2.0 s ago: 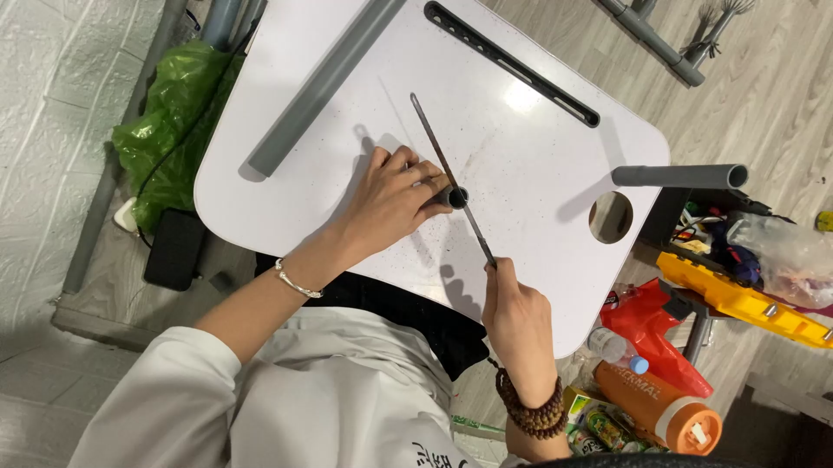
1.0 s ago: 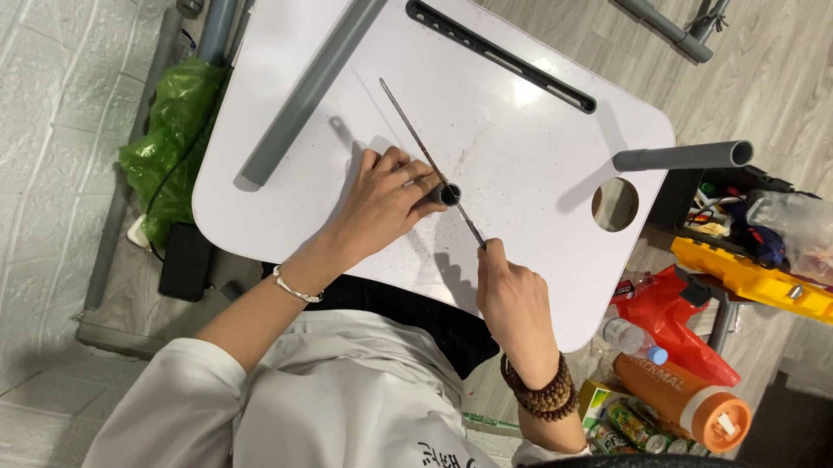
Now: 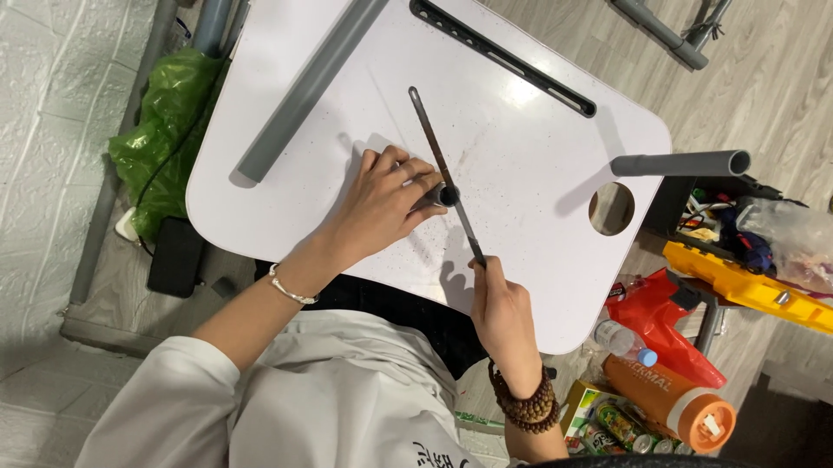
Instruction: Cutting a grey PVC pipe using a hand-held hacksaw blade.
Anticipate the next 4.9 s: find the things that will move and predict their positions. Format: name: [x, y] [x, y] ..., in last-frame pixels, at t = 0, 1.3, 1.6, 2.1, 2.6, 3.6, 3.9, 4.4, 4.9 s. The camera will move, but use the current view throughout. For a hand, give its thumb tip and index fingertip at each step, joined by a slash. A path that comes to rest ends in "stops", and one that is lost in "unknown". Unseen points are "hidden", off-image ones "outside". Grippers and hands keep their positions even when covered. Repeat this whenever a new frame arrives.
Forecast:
hacksaw blade: [448, 178] [491, 162] [501, 159] [518, 157] [520, 161] [532, 156] [497, 180] [492, 179] [487, 176]
short grey PVC pipe: [437, 195] [449, 228] [453, 228] [460, 233] [460, 235] [456, 232] [455, 208] stops
left hand: [443, 216]/[440, 180] [459, 253]/[467, 207] [462, 249]/[465, 213] [469, 252]/[469, 220] [468, 255]/[467, 219] [466, 252]/[467, 220] [467, 231]/[467, 186] [464, 226]/[465, 185] [462, 235]/[461, 205]
right hand: [476, 272]/[477, 268] [464, 290]/[480, 258] [466, 283]/[462, 266] [471, 277]/[460, 275] [472, 279]/[459, 279] [479, 279]/[464, 279] [464, 288]/[454, 287] stops

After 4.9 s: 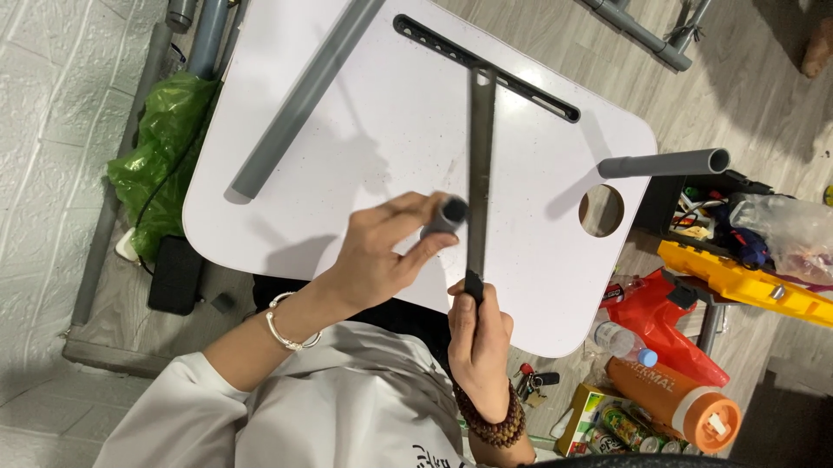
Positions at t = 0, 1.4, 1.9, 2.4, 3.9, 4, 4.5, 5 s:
hacksaw blade: [479, 185] [470, 210] [468, 209] [473, 195] [461, 221] stops
short grey PVC pipe: [444, 220] [439, 223] [437, 217] [442, 230] [424, 197] [424, 195] [419, 188] [418, 189]
left hand: [455, 244]/[452, 215] [448, 250]/[454, 203] [446, 241]/[450, 197] [453, 252]/[453, 213] [438, 221]/[439, 170] [437, 218]/[437, 167] [433, 209]/[435, 163] [431, 213]/[431, 172]
right hand: [465, 294]/[453, 294] [458, 311]/[447, 314] [459, 308]/[447, 310] [466, 301]/[455, 305] [464, 314]/[453, 322] [464, 315]/[453, 320] [463, 312]/[453, 323] [463, 307]/[454, 319]

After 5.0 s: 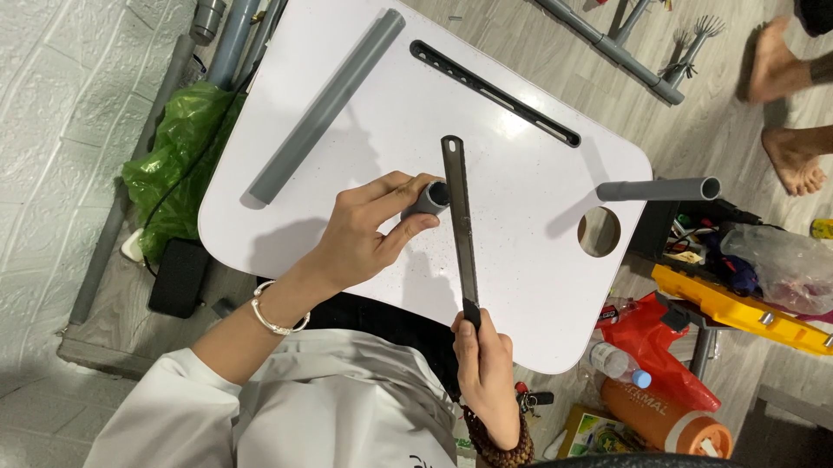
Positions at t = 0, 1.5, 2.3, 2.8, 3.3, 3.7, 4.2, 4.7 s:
hacksaw blade: [462, 231] [481, 213] [599, 316] [581, 289] [588, 297] [637, 300] [463, 222] [439, 195]
short grey PVC pipe: [427, 202] [453, 225] [431, 222] [433, 227] [429, 223] stops
left hand: [438, 225]/[439, 186] [459, 245]/[469, 209] [432, 234]/[436, 209] [435, 237]/[437, 212] [441, 235]/[443, 210] [439, 237]/[441, 207] [431, 235]/[438, 208] [429, 235]/[437, 208]
right hand: [465, 318]/[456, 330] [472, 307]/[458, 300] [567, 336]/[562, 331] [565, 309]/[557, 314] [572, 314]/[563, 306] [598, 338]/[596, 334] [476, 307]/[472, 287] [454, 286]/[453, 266]

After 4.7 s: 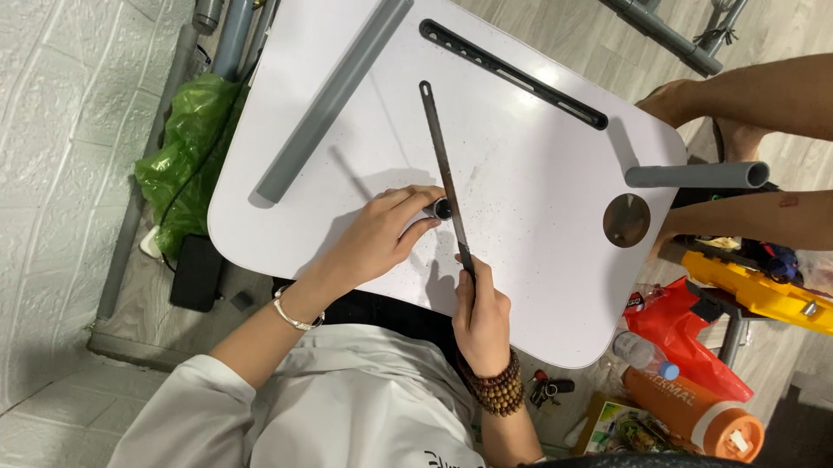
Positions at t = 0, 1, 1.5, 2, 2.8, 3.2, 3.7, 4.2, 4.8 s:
hacksaw blade: [448, 179] [443, 183] [448, 181] [449, 178] [447, 167] [448, 168] [451, 166] [459, 202] [459, 187]
left hand: [437, 223]/[445, 194] [447, 228]/[443, 199] [448, 225]/[445, 198] [453, 220]/[446, 194] [458, 230]/[451, 205] [456, 227]/[453, 202] stops
right hand: [463, 275]/[462, 255] [470, 279]/[469, 271] [478, 277]/[476, 280] [471, 280]/[472, 281] [469, 267]/[476, 278] [470, 271]/[474, 272] [470, 268]/[477, 279] [475, 300]/[488, 255] [483, 299]/[494, 251]

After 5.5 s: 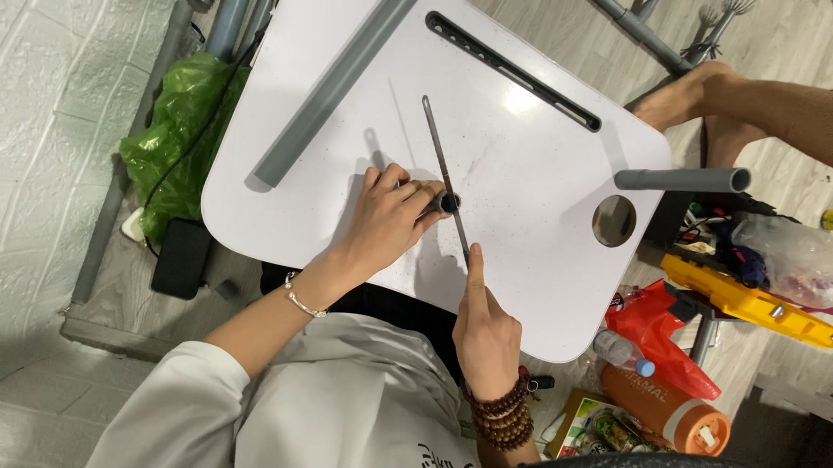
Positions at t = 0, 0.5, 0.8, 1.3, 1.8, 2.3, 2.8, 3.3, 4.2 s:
hacksaw blade: [448, 187] [447, 178] [444, 174] [449, 162] [451, 171] [454, 181] [456, 187] stops
right hand: [473, 299]/[484, 245] [467, 291]/[479, 239] [464, 288]/[477, 232] [470, 283]/[483, 218] [473, 293]/[481, 228] [475, 297]/[489, 242] [475, 296]/[491, 246] [473, 295]/[489, 247] [472, 302]/[482, 248]

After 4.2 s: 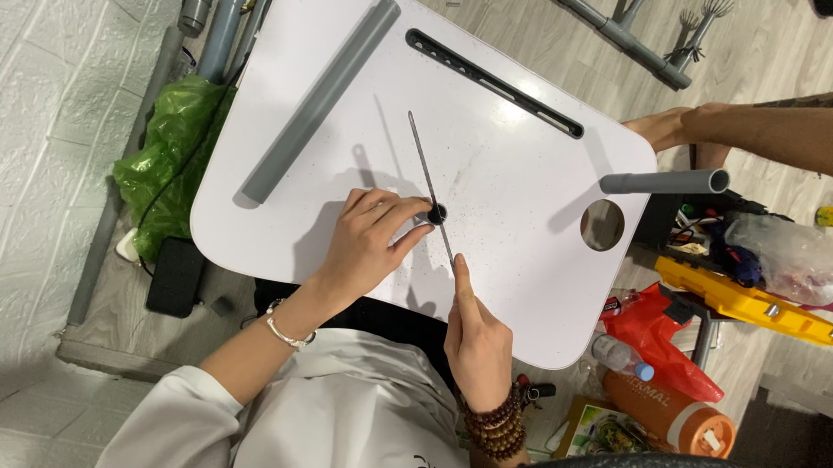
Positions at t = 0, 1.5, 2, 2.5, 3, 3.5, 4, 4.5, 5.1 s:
short grey PVC pipe: [428, 214] [437, 216] [439, 213] [436, 210] [438, 210] [439, 212] stops
left hand: [430, 232]/[426, 208] [425, 230]/[436, 217] [428, 229]/[434, 216] [420, 224]/[433, 212] [418, 221]/[433, 209] [431, 227]/[436, 208] [454, 204]/[442, 206] [439, 204]/[415, 203] [438, 206]/[416, 204]
right hand: [460, 307]/[466, 253] [466, 303]/[474, 250] [467, 295]/[475, 245] [464, 306]/[475, 255] [466, 306]/[475, 257] [469, 304]/[477, 249] [474, 304]/[478, 251] [487, 302]/[488, 249] [484, 304]/[484, 252]

